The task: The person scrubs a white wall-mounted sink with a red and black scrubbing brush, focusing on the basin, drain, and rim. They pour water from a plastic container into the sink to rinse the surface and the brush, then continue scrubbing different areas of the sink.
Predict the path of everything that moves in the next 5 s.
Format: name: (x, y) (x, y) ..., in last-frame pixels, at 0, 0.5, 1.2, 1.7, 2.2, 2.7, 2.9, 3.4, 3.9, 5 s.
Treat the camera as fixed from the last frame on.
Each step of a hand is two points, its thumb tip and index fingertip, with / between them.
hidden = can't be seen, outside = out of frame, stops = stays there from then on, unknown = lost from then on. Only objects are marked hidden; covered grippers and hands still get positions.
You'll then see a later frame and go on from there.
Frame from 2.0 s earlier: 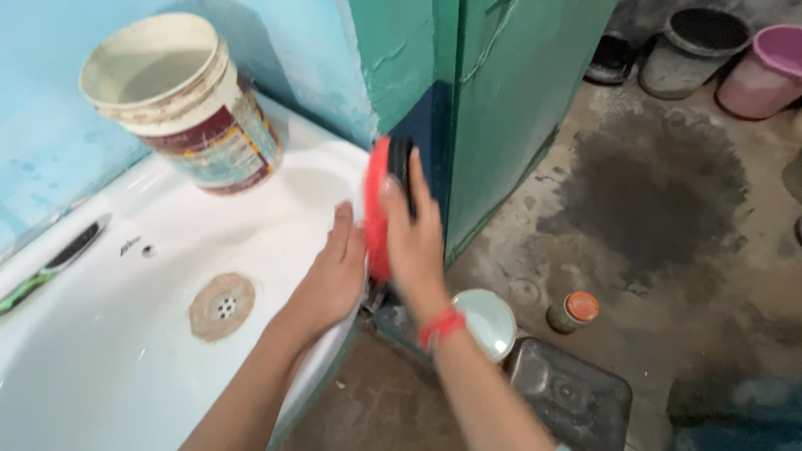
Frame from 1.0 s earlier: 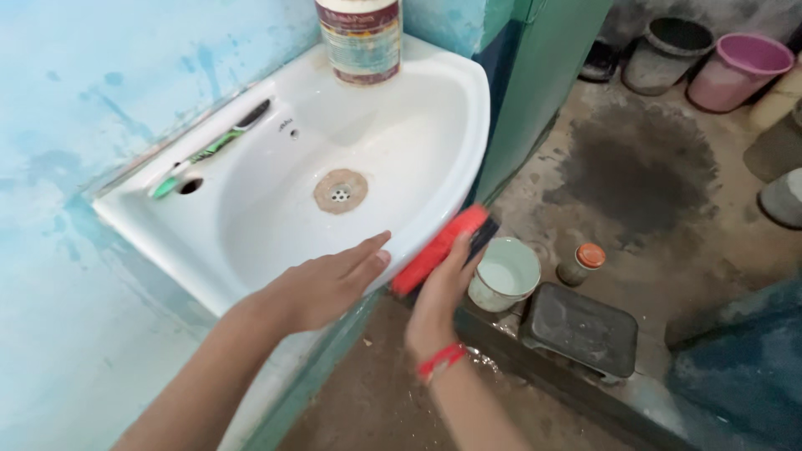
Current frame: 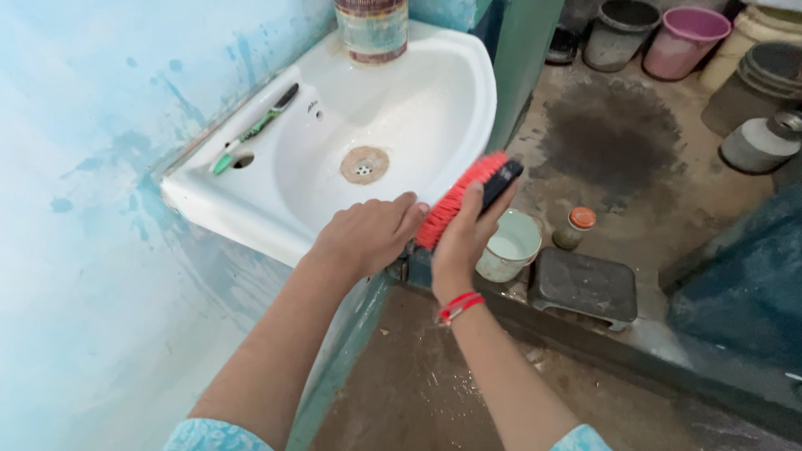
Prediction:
red and black scrubbing brush: (470, 203) (415, 256) (417, 256) (415, 251) (461, 178) (455, 159) (398, 211) (459, 156) (289, 269) (258, 259)
left hand: (417, 207)/(404, 216) (427, 209)/(401, 220) (423, 206)/(397, 223) (418, 202)/(399, 225) (416, 194)/(400, 228) (355, 226)/(337, 254) (327, 211)/(328, 207) (317, 221)/(326, 224) (233, 282)/(235, 259) (160, 344)/(155, 322)
right hand: (477, 189)/(502, 177) (435, 233)/(437, 234) (431, 243)/(444, 240) (408, 246)/(464, 231) (438, 180)/(498, 140) (429, 184)/(449, 123) (364, 232)/(396, 172) (431, 181)/(447, 122) (318, 293)/(242, 268) (255, 269)/(214, 250)

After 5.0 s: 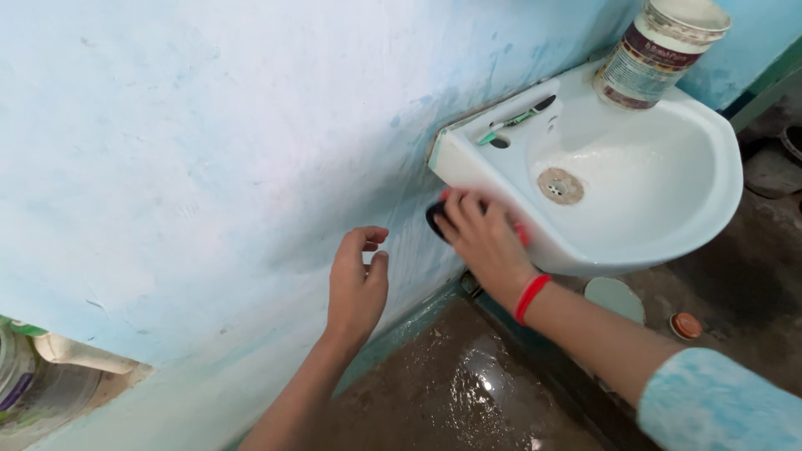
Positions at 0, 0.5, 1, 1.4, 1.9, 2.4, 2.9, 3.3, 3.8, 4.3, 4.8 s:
red and black scrubbing brush: (472, 225) (460, 177) (518, 275) (607, 269) (720, 223) (601, 238) (588, 235) (604, 225) (617, 236) (588, 276) (551, 284)
left hand: (383, 253)/(384, 235) (391, 244)/(395, 225) (459, 233)/(466, 213) (544, 246)/(542, 237) (503, 210)/(462, 167) (501, 216)/(441, 165) (496, 211)/(428, 168) (497, 211)/(429, 167) (488, 207)/(478, 167) (499, 212)/(495, 199) (504, 220)/(491, 200)
right hand: (466, 232)/(440, 201) (471, 203)/(436, 168) (536, 289)/(492, 270) (600, 305)/(589, 258) (698, 240)/(702, 186) (587, 254)/(571, 242) (586, 251)/(556, 237) (595, 243)/(564, 202) (606, 271)/(595, 233) (609, 284)/(558, 297) (564, 309)/(520, 303)

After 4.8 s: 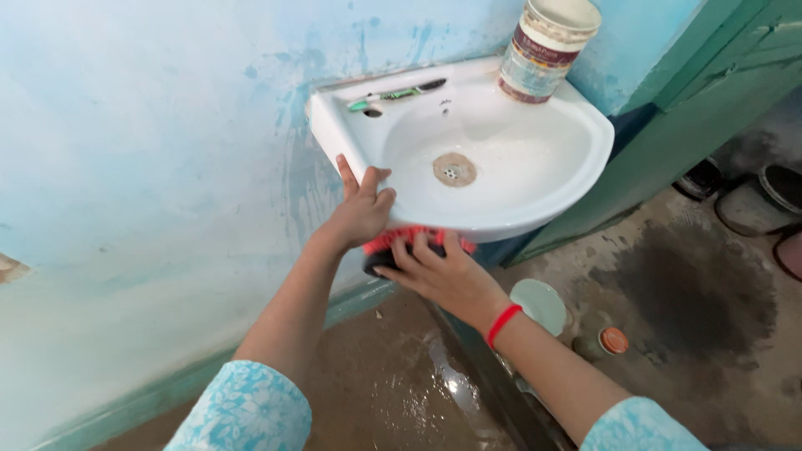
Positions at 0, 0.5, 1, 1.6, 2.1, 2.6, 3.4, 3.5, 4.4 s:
red and black scrubbing brush: (417, 252) (473, 221) (543, 194) (484, 201) (509, 189) (507, 182) (475, 197) (457, 199) (433, 199)
left hand: (388, 188)/(387, 171) (382, 193)/(381, 173) (391, 207)/(373, 183) (367, 208)/(337, 159) (369, 201)/(337, 157) (369, 200)/(336, 155) (372, 199)/(339, 153) stops
right hand: (428, 277)/(383, 266) (462, 255)/(454, 193) (525, 214)/(504, 185) (488, 213)/(456, 197) (497, 204)/(478, 201) (492, 205)/(478, 199) (475, 210)/(437, 192) (460, 213)/(421, 194) (428, 215)/(405, 180)

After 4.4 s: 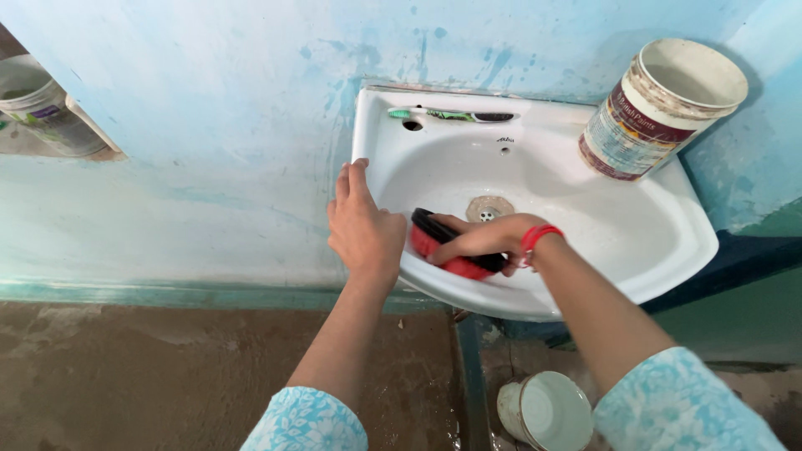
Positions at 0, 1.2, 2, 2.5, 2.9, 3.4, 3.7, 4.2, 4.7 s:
red and black scrubbing brush: (456, 246) (566, 284) (674, 281) (546, 292) (583, 297) (627, 281) (504, 272) (513, 251) (522, 251)
left hand: (381, 218)/(363, 164) (387, 226)/(374, 169) (422, 253)/(411, 257) (415, 246)/(409, 262) (412, 244)/(405, 257) (411, 243)/(404, 258) (412, 247)/(406, 261) (404, 248)/(399, 204) (399, 240)/(403, 205)
right hand: (435, 259)/(441, 215) (543, 317)/(525, 237) (640, 310)/(648, 237) (506, 310)/(516, 253) (555, 319)/(549, 256) (587, 294)/(589, 237) (480, 296)/(482, 245) (500, 272)/(499, 242) (638, 161)/(688, 104)

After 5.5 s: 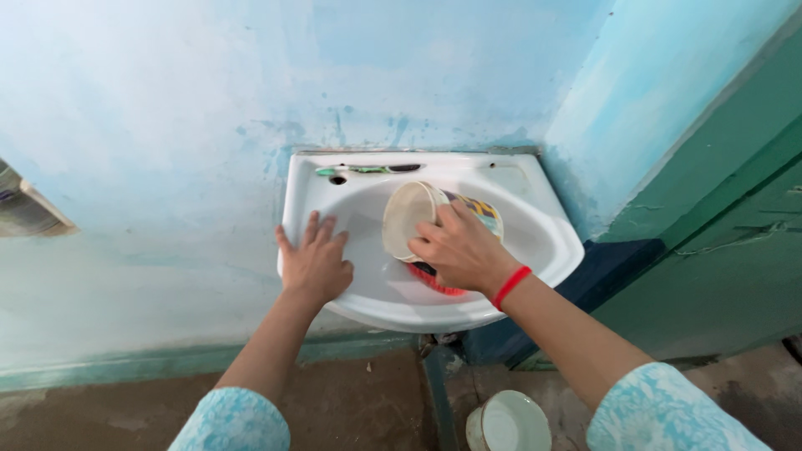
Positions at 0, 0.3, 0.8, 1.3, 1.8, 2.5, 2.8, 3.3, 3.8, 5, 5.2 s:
white plastic paint container with maroon label: (441, 224) (395, 208) (371, 196) (430, 225) (480, 254) (494, 239) (424, 235) (395, 195) (393, 189) (421, 233) (432, 236)
left hand: (339, 265)/(342, 240) (308, 241)/(286, 199) (324, 227)/(287, 214) (441, 300)/(427, 307) (341, 310)/(344, 285) (396, 311)/(360, 302) (329, 258)/(301, 220) (321, 233)/(296, 220) (313, 226)/(297, 222) (406, 283)/(400, 190) (427, 281)/(443, 198)
right hand: (437, 255)/(433, 249) (404, 224)/(400, 216) (368, 222)/(361, 222) (448, 252)/(446, 254) (489, 285)/(491, 290) (511, 269)/(506, 273) (409, 263)/(414, 269) (365, 216)/(367, 220) (394, 214)/(391, 214) (456, 254)/(456, 241) (501, 250)/(491, 248)

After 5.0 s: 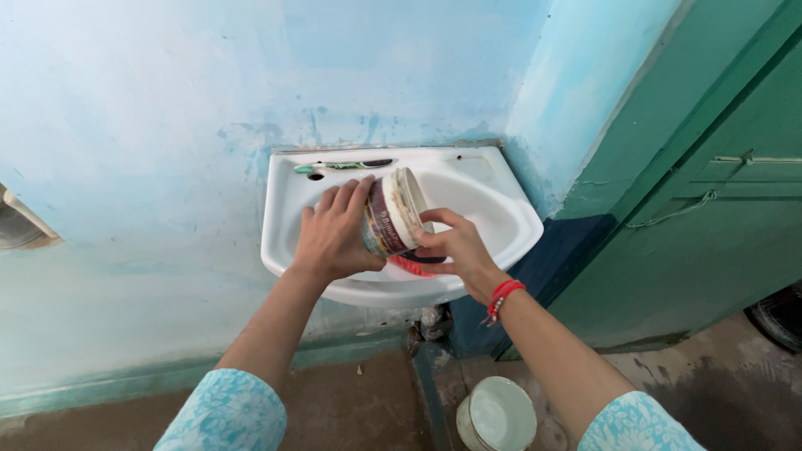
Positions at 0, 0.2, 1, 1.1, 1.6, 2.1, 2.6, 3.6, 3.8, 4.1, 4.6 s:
red and black scrubbing brush: (417, 257) (417, 257) (417, 257) (417, 257) (417, 257) (417, 257) (417, 257) (417, 257) (417, 257) (392, 260) (366, 273)
white plastic paint container with maroon label: (386, 214) (398, 217) (403, 213) (416, 211) (397, 184) (375, 186) (482, 145) (475, 140) stops
left hand: (376, 262)/(364, 176) (397, 261)/(404, 182) (396, 264)/(385, 180) (415, 264)/(392, 179) (334, 192)/(311, 183) (392, 231)/(340, 162) (402, 208)/(384, 163) (305, 234)/(269, 191) (302, 234)/(267, 189) (307, 234)/(272, 189) (309, 231)/(275, 189)
right hand: (419, 231)/(420, 222) (464, 230)/(457, 231) (414, 244)/(422, 229) (430, 223)/(431, 229) (453, 171)/(427, 189) (393, 196)/(427, 152) (451, 168)/(510, 132) (453, 179)/(531, 151) (423, 197)/(443, 203) (369, 267)/(380, 235) (346, 280)/(342, 256)

